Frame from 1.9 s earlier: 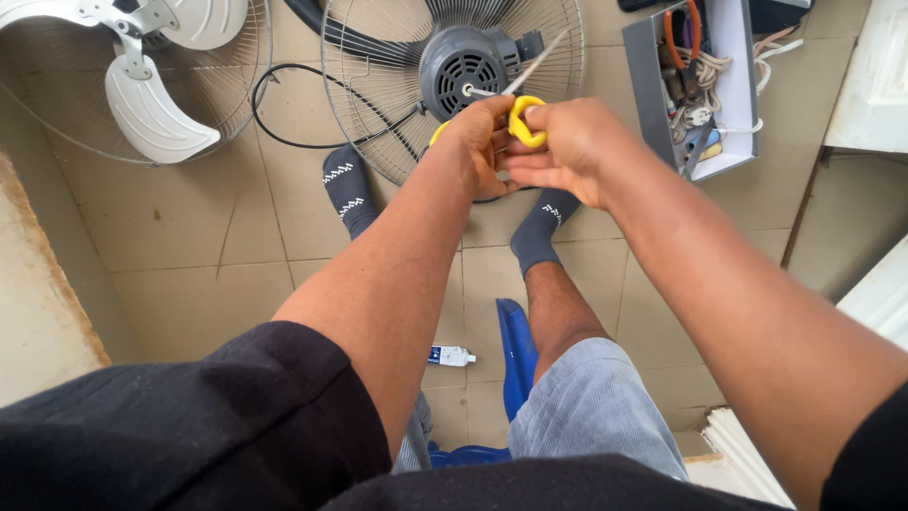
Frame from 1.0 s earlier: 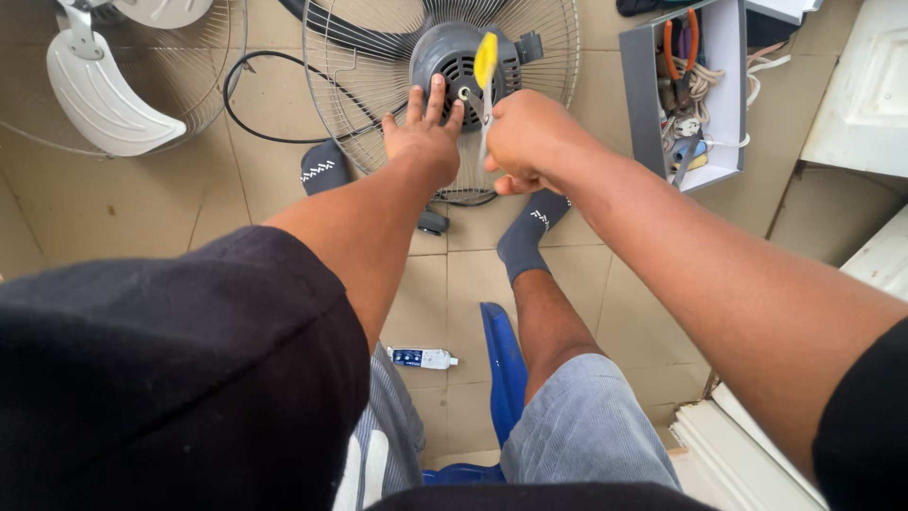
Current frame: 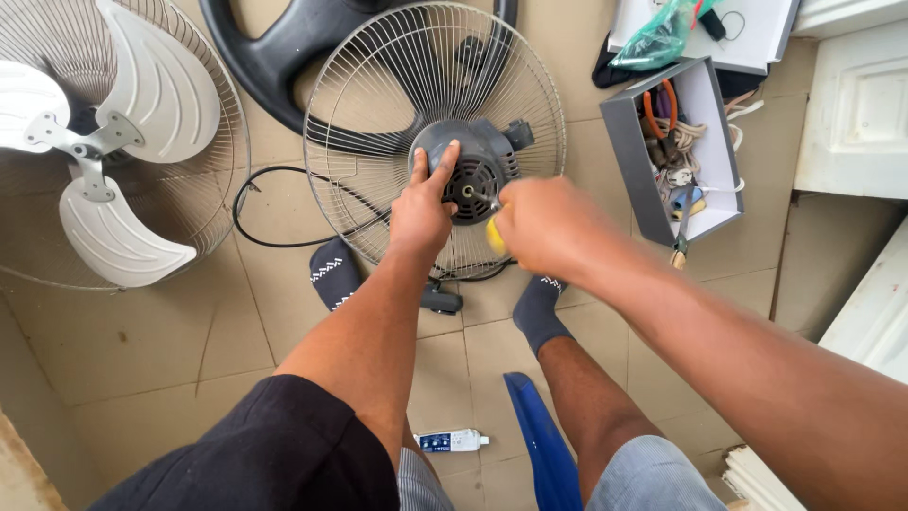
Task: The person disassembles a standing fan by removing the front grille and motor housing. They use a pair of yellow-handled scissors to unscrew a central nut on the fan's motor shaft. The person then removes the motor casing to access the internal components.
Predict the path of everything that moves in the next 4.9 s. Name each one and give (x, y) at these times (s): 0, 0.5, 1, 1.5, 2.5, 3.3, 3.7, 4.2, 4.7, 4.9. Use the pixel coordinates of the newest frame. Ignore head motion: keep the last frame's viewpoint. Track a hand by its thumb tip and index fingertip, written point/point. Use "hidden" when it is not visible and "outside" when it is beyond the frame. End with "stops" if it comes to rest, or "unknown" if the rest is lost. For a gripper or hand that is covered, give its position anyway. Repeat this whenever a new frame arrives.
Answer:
yellow-handled scissors: (497, 231) (508, 196) (507, 215) (480, 195) (485, 188) (469, 186) (497, 195) (490, 191) (491, 202) (473, 203)
left hand: (450, 212)/(455, 142) (452, 213)/(422, 146) (440, 206)/(413, 173) (423, 203)/(397, 186) (414, 238)/(426, 237) (477, 198)/(487, 220) (462, 196)/(444, 185) (444, 161)/(438, 151) (492, 205)/(497, 217) (477, 193)/(478, 205)
right hand: (514, 221)/(521, 222) (542, 217)/(518, 193) (520, 240)/(529, 220) (486, 222)/(481, 224) (501, 201)/(505, 205) (497, 250)/(506, 251) (501, 195)/(484, 204) (492, 204)/(515, 198) (489, 196)/(507, 213) (478, 245)/(502, 227)

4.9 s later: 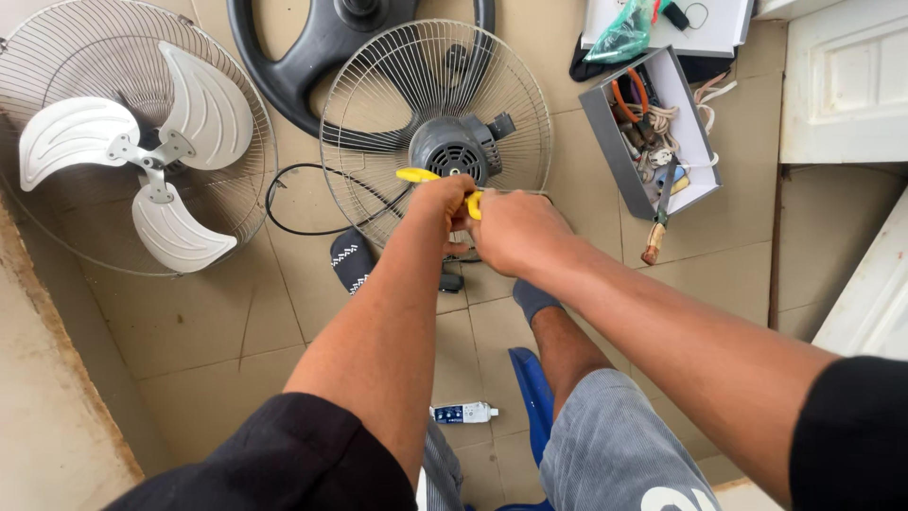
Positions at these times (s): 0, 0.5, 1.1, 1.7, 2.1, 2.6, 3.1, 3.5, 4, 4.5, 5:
yellow-handled scissors: (465, 193) (478, 195) (474, 174) (544, 230) (548, 217) (536, 208) (526, 195) (529, 186) (530, 173) (536, 170) (529, 148)
grey fan motor with wire grille: (451, 150) (451, 150) (451, 150) (451, 150) (484, 151) (495, 146) (489, 141) (488, 145) (491, 141) (471, 151) (484, 138)
left hand: (477, 188)/(479, 199) (481, 189)/(486, 198) (474, 192)/(493, 209) (485, 227)/(485, 265) (474, 172)/(427, 136) (488, 197)/(470, 116) (489, 195)/(459, 111) (479, 199)/(457, 127) (478, 194)/(452, 126) (456, 171)/(396, 178) (515, 157)/(442, 120)
right hand: (470, 228)/(493, 213) (457, 193)/(471, 171) (488, 213)/(485, 178) (560, 248)/(557, 240) (554, 243)/(553, 234) (544, 235)/(542, 225) (533, 221)/(532, 211) (532, 209)/(531, 199) (528, 193)/(528, 186) (529, 188)/(537, 177) (522, 163)/(520, 153)

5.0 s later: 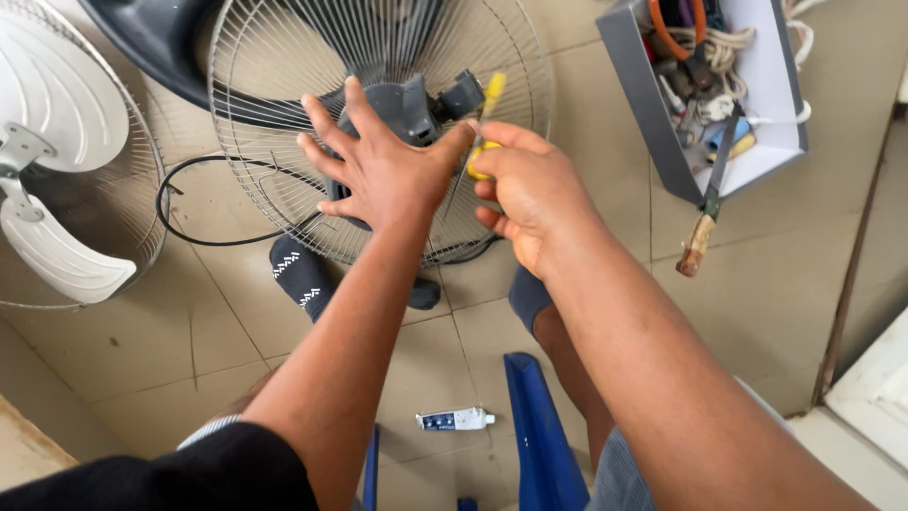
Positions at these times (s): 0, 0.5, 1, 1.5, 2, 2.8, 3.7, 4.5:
yellow-handled scissors: (480, 135) (662, 65) (671, 81) stops
grey fan motor with wire grille: (390, 131) (441, 149) (453, 155) (439, 165) (388, 204) (272, 243) (265, 249) (279, 226)
left hand: (472, 134)/(348, 79) (439, 154)/(371, 111) (426, 169)/(373, 122) (428, 178)/(382, 122) (342, 218)/(307, 147) (221, 270)/(222, 245) (220, 264)/(217, 238) (232, 240)/(214, 217)
right hand: (475, 155)/(481, 126) (715, 112)/(708, 94) (635, 89)/(642, 94) (516, 100)/(521, 118) (433, 128)/(426, 115) (307, 214)/(376, 183) (321, 229)/(386, 193) (336, 139)/(416, 151)

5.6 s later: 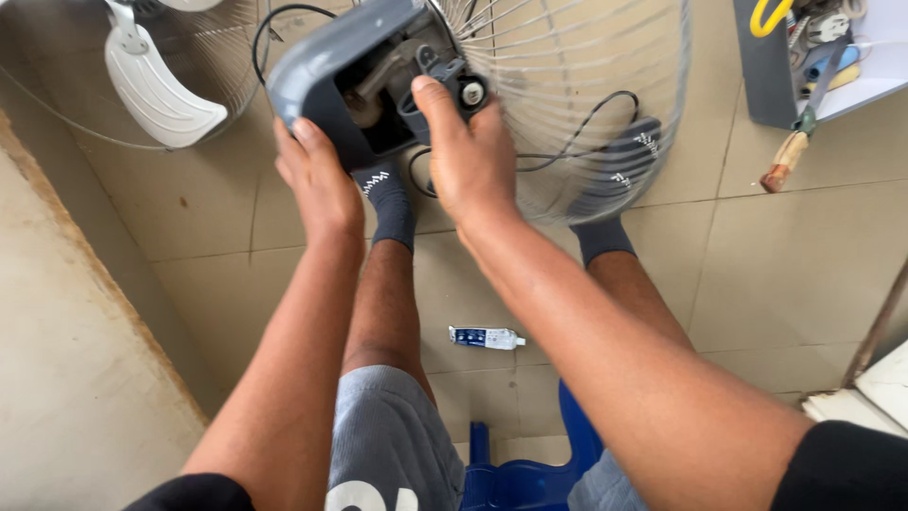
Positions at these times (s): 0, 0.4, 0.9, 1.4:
grey fan motor with wire grille: (372, 78) (389, 64) (463, 47) (574, 19)
left hand: (299, 115)/(274, 107) (396, 120)/(299, 115) (473, 99)/outside (577, 94)/outside
right hand: (430, 84)/(448, 95) (463, 42)/(467, 56) (563, 28)/(548, 50) (643, 2)/(616, 23)

